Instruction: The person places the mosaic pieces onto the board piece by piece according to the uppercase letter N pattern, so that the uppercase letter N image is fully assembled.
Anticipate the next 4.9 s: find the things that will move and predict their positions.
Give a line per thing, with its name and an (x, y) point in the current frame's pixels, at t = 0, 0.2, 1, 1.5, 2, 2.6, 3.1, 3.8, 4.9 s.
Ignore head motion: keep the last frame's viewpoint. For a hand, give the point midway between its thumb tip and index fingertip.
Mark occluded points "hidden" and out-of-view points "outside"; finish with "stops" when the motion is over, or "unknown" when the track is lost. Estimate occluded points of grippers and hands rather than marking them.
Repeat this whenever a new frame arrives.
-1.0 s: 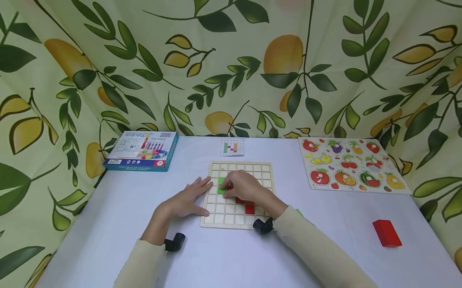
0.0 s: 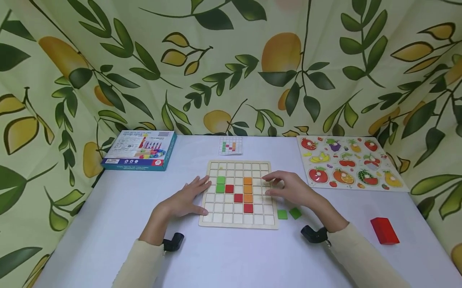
green square mosaic tile: (295, 213) (295, 213) (295, 213) (295, 213) (297, 210) (293, 200) (271, 193) (235, 193) (219, 197)
right hand: (266, 188) (279, 193) (298, 215) (297, 215) (300, 211) (295, 203) (274, 195) (236, 195) (220, 201)

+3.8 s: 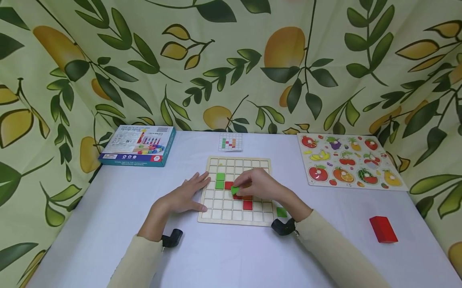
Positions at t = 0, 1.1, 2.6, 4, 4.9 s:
green square mosaic tile: (235, 190) (218, 194) stops
right hand: (236, 193) (220, 199) (221, 196) (287, 212) (284, 215)

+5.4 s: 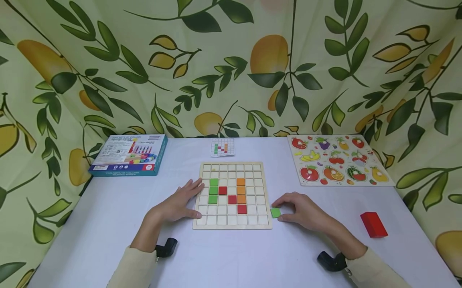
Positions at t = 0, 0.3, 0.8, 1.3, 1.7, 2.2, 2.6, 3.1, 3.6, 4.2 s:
green square mosaic tile: (276, 212) (278, 207) (261, 204) (236, 195) (224, 200) (214, 209) stops
right hand: (277, 215) (281, 210) (264, 208) (238, 200) (226, 204) (215, 213) stops

